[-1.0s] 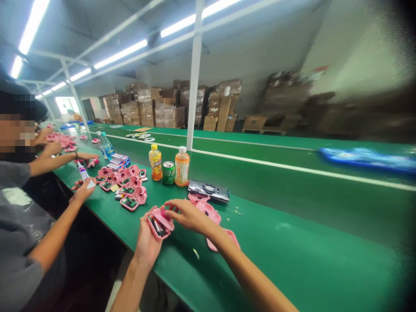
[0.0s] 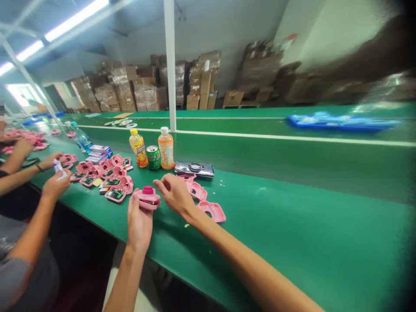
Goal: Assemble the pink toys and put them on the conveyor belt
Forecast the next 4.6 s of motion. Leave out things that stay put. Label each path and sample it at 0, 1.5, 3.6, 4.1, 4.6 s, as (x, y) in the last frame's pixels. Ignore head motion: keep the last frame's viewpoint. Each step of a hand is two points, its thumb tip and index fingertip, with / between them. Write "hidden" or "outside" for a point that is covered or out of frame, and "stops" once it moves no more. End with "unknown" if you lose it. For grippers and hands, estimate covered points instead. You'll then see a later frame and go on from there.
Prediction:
pink toy camera: (148, 198) (153, 186) (269, 170) stops
pink toy camera: hidden hidden (143, 214) (162, 227) (159, 231)
small silver battery: hidden hidden (123, 212) (146, 220) (142, 212)
left hand: (135, 192)/(137, 188) (146, 182)/(146, 182) (150, 224)/(138, 209) (145, 226)/(145, 218) (142, 208)/(146, 205)

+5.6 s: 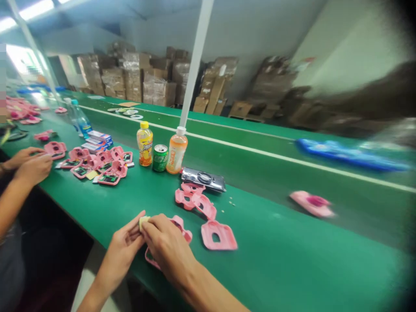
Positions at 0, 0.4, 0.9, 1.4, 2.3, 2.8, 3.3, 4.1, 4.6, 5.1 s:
pink toy camera: (168, 243) (168, 243) (168, 243) (168, 243) (168, 243) (168, 243) (168, 243) (165, 248) (168, 262) (169, 257)
small silver battery: (144, 224) (144, 223) (148, 228) (146, 226) (143, 228) (152, 237) (164, 249) (165, 265) (162, 274) (165, 264)
left hand: (150, 229)/(147, 211) (148, 228)/(145, 212) (149, 235)/(147, 217) (150, 238)/(147, 217) (139, 230)/(140, 223) unknown
right hand: (146, 233)/(143, 234) (146, 231)/(145, 235) (151, 241)/(151, 245) (151, 232)/(149, 239) (154, 212)/(157, 217) unknown

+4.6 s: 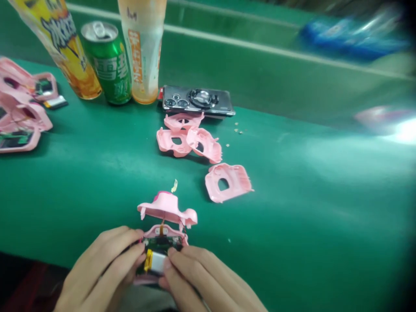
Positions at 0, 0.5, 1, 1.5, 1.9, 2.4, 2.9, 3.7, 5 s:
pink toy camera: (162, 238) (164, 241) (166, 244) (177, 288) hidden hidden hidden hidden hidden
pink toy camera: hidden hidden hidden outside outside outside outside outside (21, 304)
small silver battery: (156, 262) (158, 255) (165, 251) (163, 259) (160, 264) hidden hidden hidden hidden
left hand: (125, 262)/(140, 251) (132, 277)/(146, 253) (141, 269)/(150, 251) (143, 270)/(158, 265) (139, 283)/(145, 274) unknown

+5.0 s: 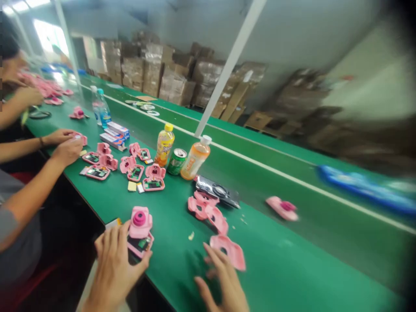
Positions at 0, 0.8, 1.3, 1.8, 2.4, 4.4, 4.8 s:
pink toy camera: (139, 236) (181, 255) stops
small silver battery: (113, 225) (164, 233) (167, 237) (166, 242) (167, 240) hidden (180, 262)
left hand: (145, 243)/(133, 223) (162, 236)/(161, 229) (167, 228)/(169, 223) (166, 231)/(175, 229) (168, 229)/(177, 228) unknown
right hand: (194, 271)/(197, 242) (178, 214)/(188, 225) (166, 246)/(164, 237) (173, 237)/(168, 238) (175, 235)/(170, 242) unknown

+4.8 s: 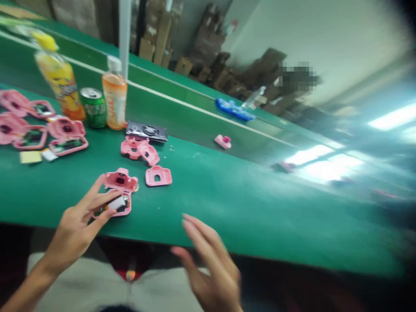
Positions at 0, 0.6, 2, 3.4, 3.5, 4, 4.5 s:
pink toy camera: (119, 192) (119, 192) (119, 193) (119, 202) (116, 203) (98, 186) (103, 169)
small silver battery: (116, 204) (117, 210) (117, 206) (118, 211) (116, 211) (101, 192) hidden
left hand: (112, 210)/(107, 183) (113, 222)/(118, 195) (103, 214)/(110, 206) (110, 221)/(110, 209) (110, 221)/(106, 205) (63, 178)/(75, 162) (74, 161)/(91, 149)
right hand: (161, 238)/(150, 220) (123, 212)/(117, 210) (122, 206)/(116, 208) (103, 183)/(110, 174) (107, 184)/(115, 176) (102, 169)/(95, 177) (116, 155)/(122, 169)

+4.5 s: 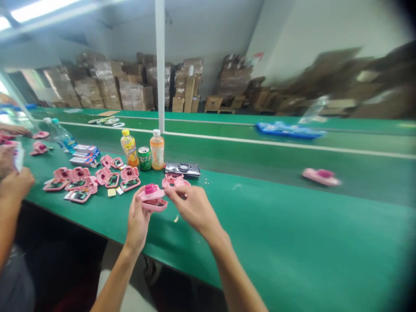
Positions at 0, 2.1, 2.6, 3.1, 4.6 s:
pink toy camera: (153, 198) (228, 161) (234, 161) (234, 162) (243, 171)
pink toy camera: (130, 179) (130, 179) (138, 195) (152, 209) (165, 217)
left hand: (139, 192)/(145, 185) (112, 187)/(110, 189) (134, 205)/(136, 193) unknown
right hand: (160, 188)/(164, 198) (232, 163)/(235, 163) (238, 162)/(241, 162) (232, 161)/(237, 161) (156, 233)/(149, 214)

